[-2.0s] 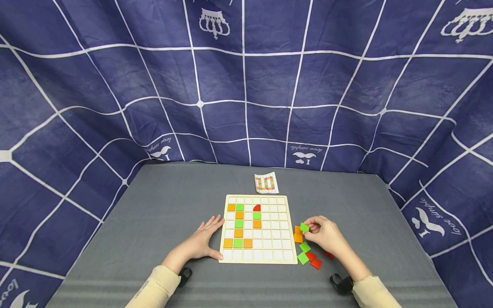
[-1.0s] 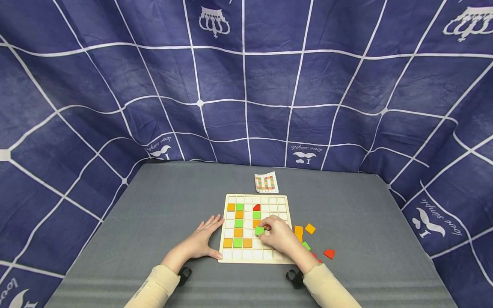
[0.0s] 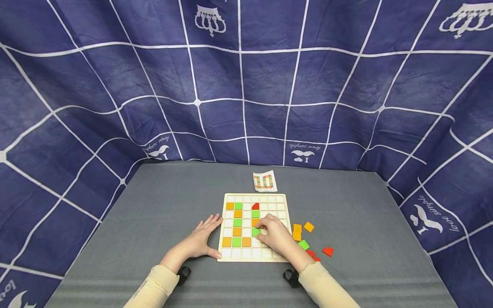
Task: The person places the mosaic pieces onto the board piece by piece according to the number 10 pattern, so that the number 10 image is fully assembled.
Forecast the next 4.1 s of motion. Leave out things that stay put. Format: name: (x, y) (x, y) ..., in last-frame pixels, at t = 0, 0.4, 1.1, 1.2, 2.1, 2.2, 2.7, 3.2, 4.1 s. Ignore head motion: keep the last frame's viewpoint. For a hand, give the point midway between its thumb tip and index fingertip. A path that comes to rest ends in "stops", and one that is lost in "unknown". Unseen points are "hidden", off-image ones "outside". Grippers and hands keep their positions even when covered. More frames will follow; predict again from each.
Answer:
red quarter-circle tile: (328, 252) (328, 252) (328, 252) (328, 252) (328, 251) (328, 252) (325, 245) (309, 229) (257, 240)
right hand: (252, 236) (266, 228) (315, 238) (318, 242) (327, 259) (327, 260) (322, 251) (306, 231) (252, 243)

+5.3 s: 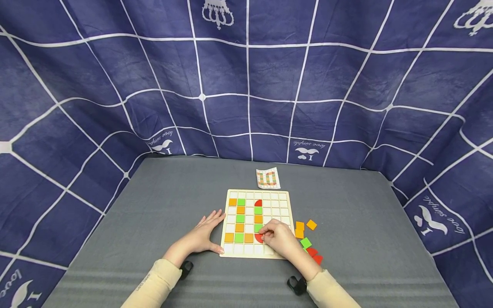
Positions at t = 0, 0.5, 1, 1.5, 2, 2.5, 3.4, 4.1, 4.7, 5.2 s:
orange square tile: (311, 225) (311, 225) (311, 225) (311, 225) (312, 225) (311, 225) (311, 225) (301, 225) (269, 236) (268, 238)
right hand: (257, 240) (255, 241) (284, 228) (309, 226) (312, 230) (311, 232) (311, 231) (299, 231) (266, 243) (265, 243)

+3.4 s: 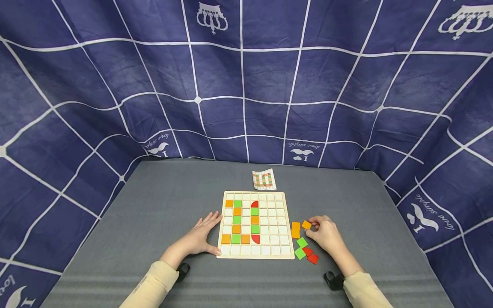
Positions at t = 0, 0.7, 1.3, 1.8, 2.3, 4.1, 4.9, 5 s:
orange square tile: (307, 225) (297, 225) (266, 237) stops
right hand: (307, 231) (295, 230) (263, 243) (261, 244) (262, 244) (304, 251) (306, 259) (307, 259)

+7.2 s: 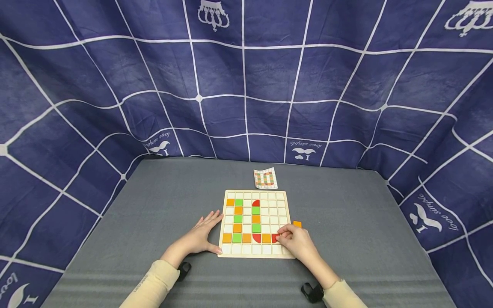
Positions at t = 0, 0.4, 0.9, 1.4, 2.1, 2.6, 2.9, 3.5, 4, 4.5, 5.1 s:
green square tile: (303, 243) (303, 243) (303, 243) (304, 241) (306, 235) (291, 221) (280, 221) (275, 229) stops
right hand: (275, 240) (294, 227) (301, 241) (301, 248) (303, 241) (288, 226) (278, 226) (273, 232) (273, 231) (273, 230) (294, 216)

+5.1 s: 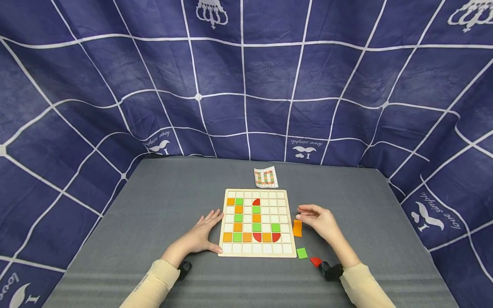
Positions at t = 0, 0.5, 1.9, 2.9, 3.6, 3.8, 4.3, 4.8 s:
orange square tile: (297, 224) (297, 224) (300, 216) (275, 218) stops
right hand: (295, 215) (294, 227) (300, 218) (274, 217) (279, 214) (286, 213) (296, 237) (297, 259)

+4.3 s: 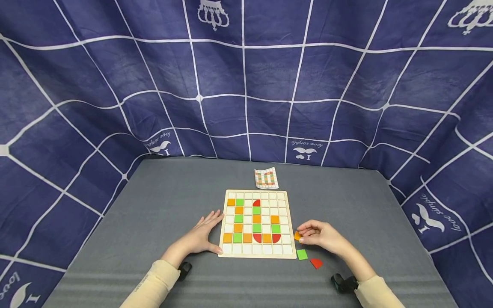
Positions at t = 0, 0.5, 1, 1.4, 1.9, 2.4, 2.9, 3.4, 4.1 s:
green square tile: (302, 254) (302, 254) (302, 254) (302, 244) (294, 209) (278, 207) (274, 211) stops
right hand: (296, 238) (297, 260) (298, 261) (298, 250) (291, 213) (275, 210) (271, 214) (272, 213) (292, 215)

